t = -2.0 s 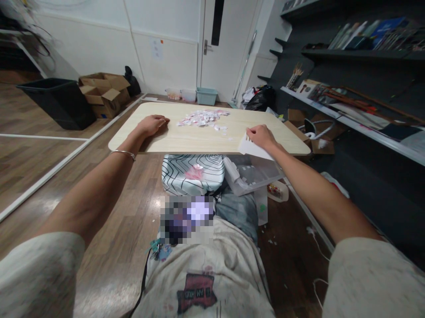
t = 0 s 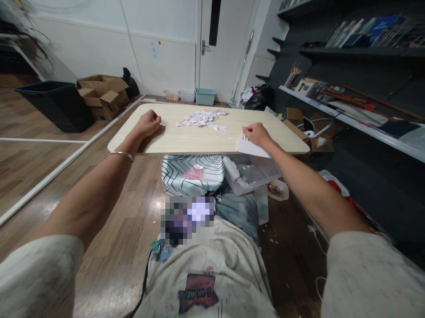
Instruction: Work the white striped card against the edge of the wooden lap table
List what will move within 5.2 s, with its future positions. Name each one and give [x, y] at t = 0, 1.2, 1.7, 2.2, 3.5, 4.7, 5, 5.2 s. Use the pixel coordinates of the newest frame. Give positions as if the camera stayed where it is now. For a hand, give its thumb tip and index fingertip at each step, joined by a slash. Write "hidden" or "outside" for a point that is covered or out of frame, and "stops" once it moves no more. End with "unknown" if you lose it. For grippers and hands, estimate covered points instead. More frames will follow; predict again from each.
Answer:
white striped card: [254, 145] [252, 145] [252, 144] [252, 145] [250, 133] [260, 135] stops
left hand: [160, 118]/[160, 119] [150, 121]/[150, 124] unknown
right hand: [238, 127]/[248, 136] [238, 128]/[248, 135] [239, 129]/[248, 135] [237, 128]/[246, 136] [240, 110]/[243, 115] [249, 116]/[251, 120] [246, 112]/[251, 117] [246, 116]/[247, 123]

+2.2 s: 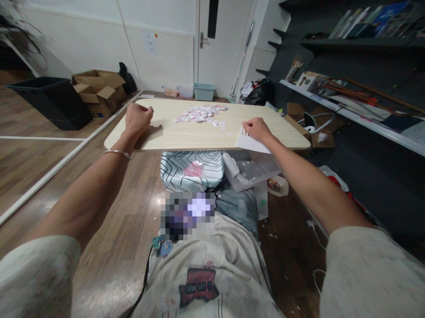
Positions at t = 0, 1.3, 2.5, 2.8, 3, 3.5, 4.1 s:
white striped card: [252, 140] [250, 129] [260, 131] [259, 129] [260, 132] [259, 140] [265, 140]
left hand: [149, 109]/[152, 118] [161, 122]/[157, 124] stops
right hand: [237, 124]/[246, 131] [240, 105]/[243, 110] [249, 111]/[251, 115] [246, 106]/[251, 112] [246, 111]/[247, 118] [245, 121]/[247, 131] [252, 121]/[255, 129]

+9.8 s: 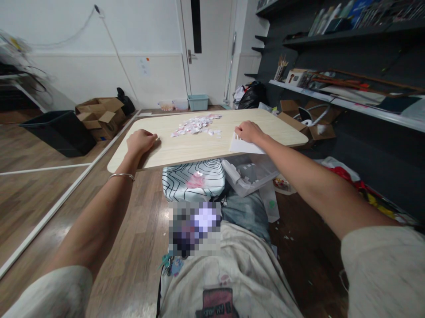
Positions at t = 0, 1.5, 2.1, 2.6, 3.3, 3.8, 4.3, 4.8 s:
left hand: [159, 137]/[155, 140] [154, 137]/[152, 140] [148, 138]/[150, 137] [151, 139]/[152, 138] [158, 136]/[155, 136] [157, 136]/[155, 137] [152, 136]/[151, 139] [153, 136]/[154, 138]

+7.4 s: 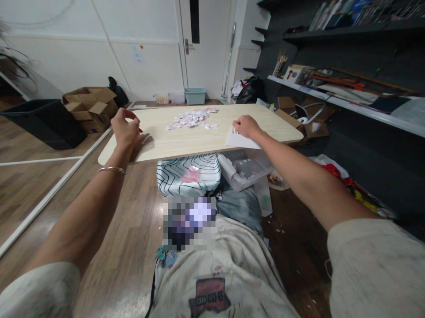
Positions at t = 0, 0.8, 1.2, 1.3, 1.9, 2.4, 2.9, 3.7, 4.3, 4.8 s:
white striped card: [242, 138] [242, 138] [243, 138] [243, 138] [242, 138] [242, 137] [242, 137] [235, 126] [242, 135] [246, 136]
left hand: [139, 125]/[139, 116] [140, 127]/[136, 119] [141, 131]/[138, 123] stops
right hand: [230, 123]/[235, 130] [232, 123]/[235, 131] [231, 123]/[235, 130] [232, 123]/[235, 130] [232, 121]/[235, 129] [231, 121]/[235, 129] [231, 121]/[234, 128] [226, 105]/[229, 110] [229, 118]/[231, 126] [238, 119]/[238, 126]

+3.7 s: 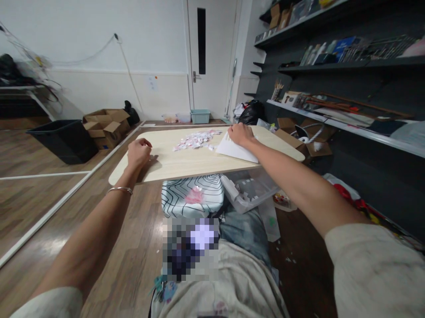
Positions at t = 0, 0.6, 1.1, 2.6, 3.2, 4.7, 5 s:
white striped card: [236, 147] [243, 155] [248, 156] [250, 159] stops
right hand: [228, 128]/[231, 132] [231, 140]/[233, 147] [239, 141]/[239, 147] [236, 144]/[242, 152] [236, 144]/[242, 152] [240, 144]/[242, 153] [241, 144]/[242, 153]

